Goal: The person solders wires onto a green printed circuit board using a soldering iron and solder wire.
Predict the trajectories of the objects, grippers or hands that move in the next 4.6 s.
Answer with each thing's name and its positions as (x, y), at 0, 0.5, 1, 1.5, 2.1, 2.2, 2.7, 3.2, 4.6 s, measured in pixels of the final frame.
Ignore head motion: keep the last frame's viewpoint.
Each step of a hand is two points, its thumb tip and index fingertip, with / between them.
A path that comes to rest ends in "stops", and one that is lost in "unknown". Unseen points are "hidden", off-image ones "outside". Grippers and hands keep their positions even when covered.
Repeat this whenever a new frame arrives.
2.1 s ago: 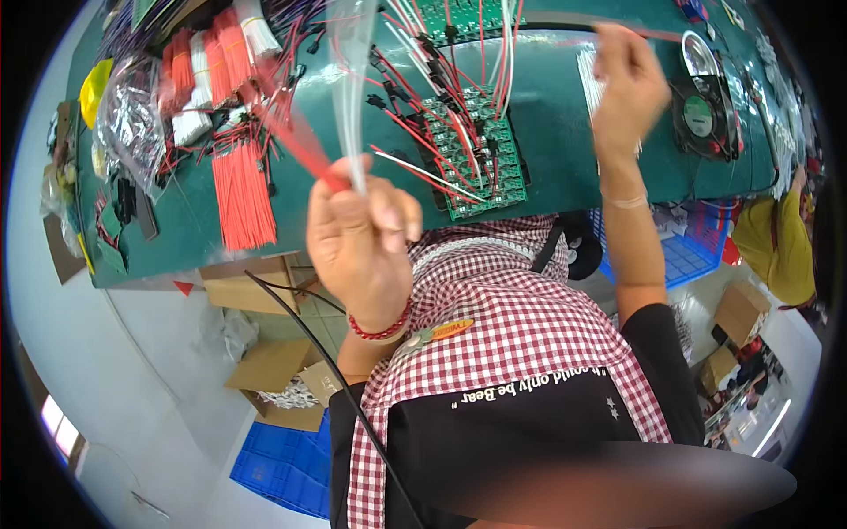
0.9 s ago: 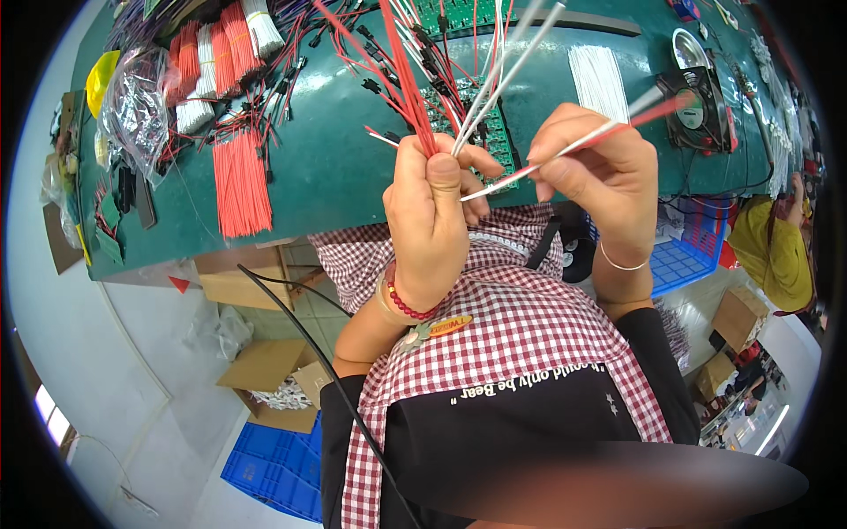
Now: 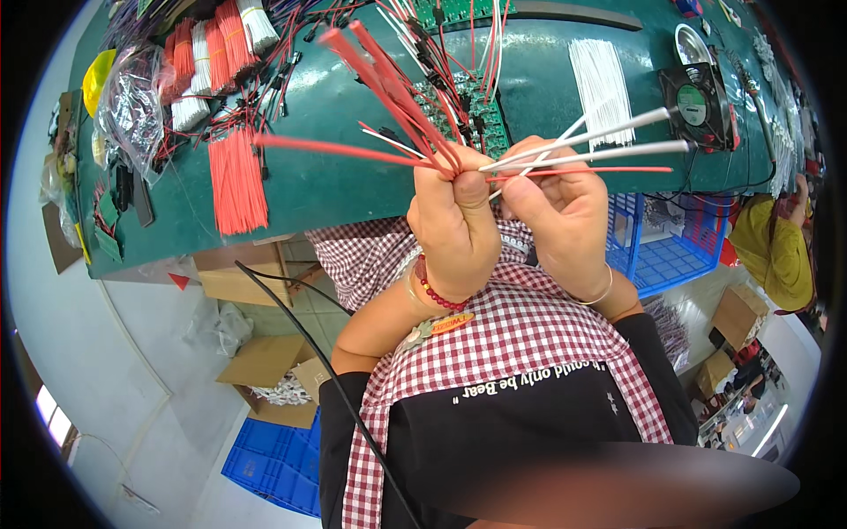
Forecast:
bunch of red and white wires: (443, 143) (409, 142) (209, 194) (205, 191) (203, 195) (203, 195) (204, 194) (207, 193) (311, 183)
red and white wire pair: (562, 159) (637, 138) (584, 105) (562, 92) (567, 111) (566, 113) (564, 122) (558, 117) (476, 82)
left hand: (475, 165)/(475, 160) (415, 155)/(420, 144) (266, 185)/(282, 178) (264, 186)/(284, 179) (265, 190)/(283, 184) (266, 190)/(286, 183) (263, 188)/(286, 186) (264, 187)/(289, 189) (378, 204)/(390, 188)
right hand: (505, 191)/(502, 168) (582, 117)/(560, 112) (535, 111)/(532, 105) (515, 110)/(512, 106) (516, 116)/(514, 111) (515, 117)/(513, 112) (513, 120)/(514, 115) (511, 119)/(506, 114) (501, 117)/(507, 111)

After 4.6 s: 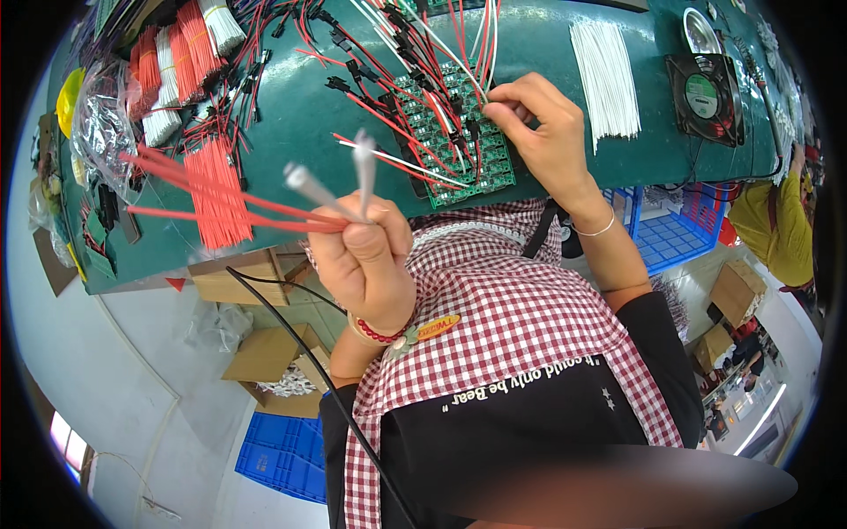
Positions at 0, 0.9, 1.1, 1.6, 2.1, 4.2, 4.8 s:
bunch of red and white wires: (285, 209) (513, 125) (524, 123) (513, 134) (527, 143) hidden (275, 147)
left hand: (358, 228)/(371, 204) (499, 196)/(495, 188) (493, 202)/(497, 208) (485, 202)/(491, 226) (479, 205)/(475, 260) unknown
right hand: (492, 107)/(499, 99) (501, 182)/(509, 178) (504, 182)/(502, 171) (508, 195)/(501, 186) (506, 201)/(500, 197) (513, 106)/(516, 104) (509, 112)/(513, 106)

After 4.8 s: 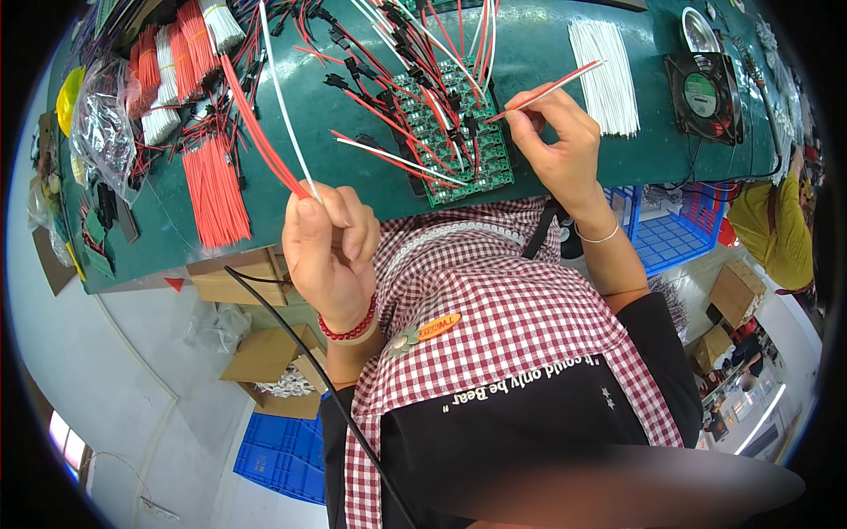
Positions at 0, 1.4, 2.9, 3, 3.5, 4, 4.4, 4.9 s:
bunch of red and white wires: (275, 145) (492, 134) (333, 122) (333, 123) (330, 124) (326, 125) (343, 125) (444, 125)
red and white wire pair: (545, 91) (491, 69) (491, 69) (491, 69) (491, 69) (491, 69) (491, 69) hidden
red and white wire pair: hidden (556, 149) (556, 97) (553, 99) (544, 99) (533, 100) (531, 83) (505, 73)
left hand: (293, 202)/(337, 220) (470, 201)/(483, 213) (353, 197)/(386, 200) (353, 197)/(386, 200) unknown
right hand: (512, 112)/(516, 106) (502, 180)/(499, 174) (519, 116)/(524, 119) (516, 118)/(522, 120) (507, 122)/(517, 116) (505, 118)/(514, 110) (495, 122)/(506, 115) (571, 87)/(587, 88)

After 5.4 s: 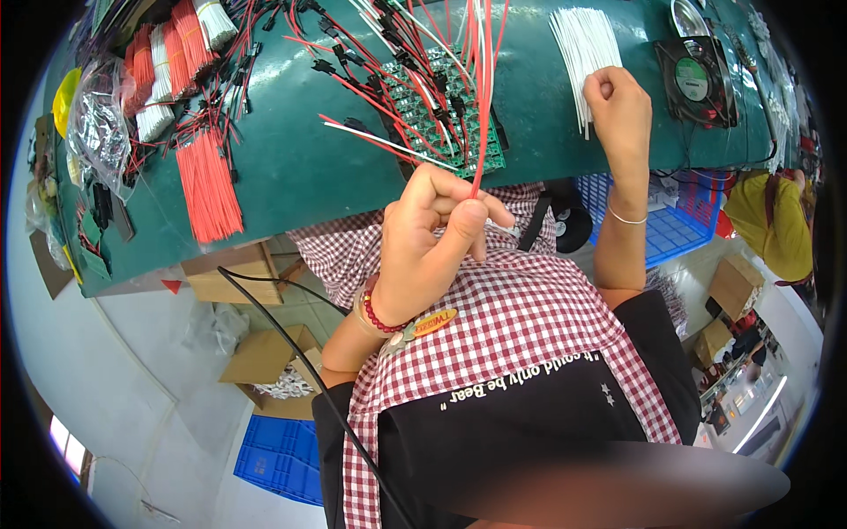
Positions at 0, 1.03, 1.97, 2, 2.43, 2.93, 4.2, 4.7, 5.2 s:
bunch of red and white wires: (486, 112) (553, 121) (562, 150) (564, 151) (564, 154) (223, 183) (236, 173) stops
red and white wire pair: hidden hidden hidden hidden (637, 136) (546, 89) (558, 114) (555, 107) (548, 98)
left hand: (473, 198)/(467, 198) (553, 156)/(549, 164) (555, 176)/(554, 185) (555, 177)/(555, 186) (553, 201)/(561, 203) (302, 224)/(316, 202) (306, 216)/(321, 193) stops
right hand: (583, 76)/(594, 85) (564, 133)/(560, 135) (569, 158)/(556, 154) (569, 158)/(558, 154) (593, 126)/(587, 120) (510, 111)/(505, 106) (519, 117)/(508, 118) (515, 118)/(505, 116) (507, 120)/(500, 113)

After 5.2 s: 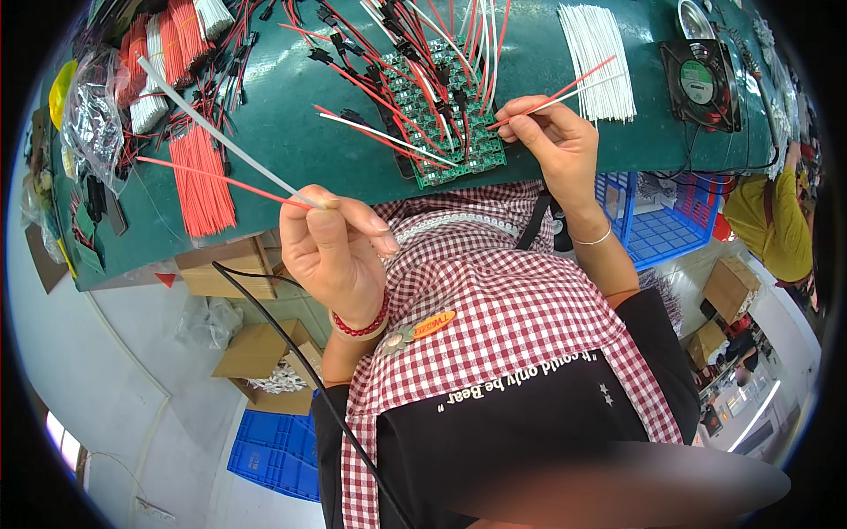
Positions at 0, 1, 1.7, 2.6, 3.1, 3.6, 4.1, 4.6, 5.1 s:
bunch of red and white wires: (238, 167) (317, 168) (535, 161) (553, 114) (552, 124) (545, 125) (545, 120) (509, 83) (533, 83)
bundle of red wires: (203, 184) (203, 184) (203, 184) (203, 184) (203, 184) (203, 184) (203, 184) (194, 170) (196, 167)
red and white wire pair: (556, 98) (528, 78) (501, 67) (501, 67) (501, 67) (501, 67) (501, 67) hidden hidden
left hand: (308, 213)/(323, 190) (357, 219)/(370, 198) (505, 222)/(495, 213) (402, 187)/(402, 180) (406, 186)/(406, 179) (399, 184)/(400, 178) (361, 170)/(365, 164) (208, 151)/(189, 163) (218, 154)/(200, 166)
right hand: (513, 119)/(506, 111) (491, 122)/(499, 114) (511, 222)/(504, 202) (507, 132)/(504, 129) (499, 140)/(501, 133) (500, 139)/(503, 132) (493, 141)/(499, 135) (488, 143)/(504, 129) (587, 89)/(594, 83)

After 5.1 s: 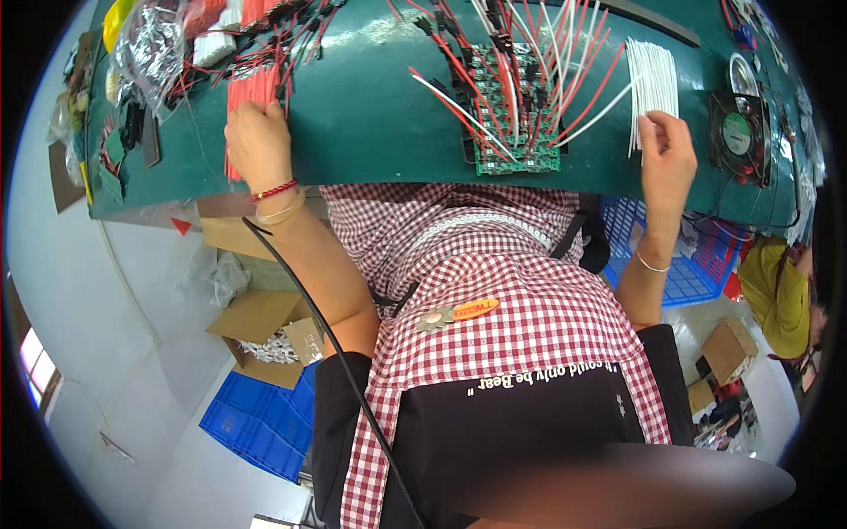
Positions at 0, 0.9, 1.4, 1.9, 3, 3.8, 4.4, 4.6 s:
bundle of red wires: (251, 112) (260, 119) (265, 112) (232, 127) (640, 247) (674, 132) (627, 80) (629, 82)
left hand: (276, 106)/(255, 114) (278, 123)/(247, 125) (266, 116)/(261, 119) (249, 134)/(236, 130) (573, 275)/(606, 207) (548, 267)/(566, 231) (544, 259)/(567, 234) (544, 264)/(567, 237)
right hand: (638, 121)/(645, 117) (691, 158)/(683, 152) (674, 161)/(667, 154) (660, 172)/(653, 164) (568, 261)/(560, 219) (651, 93)/(649, 97) (600, 66)/(617, 71) (592, 71)/(627, 69)

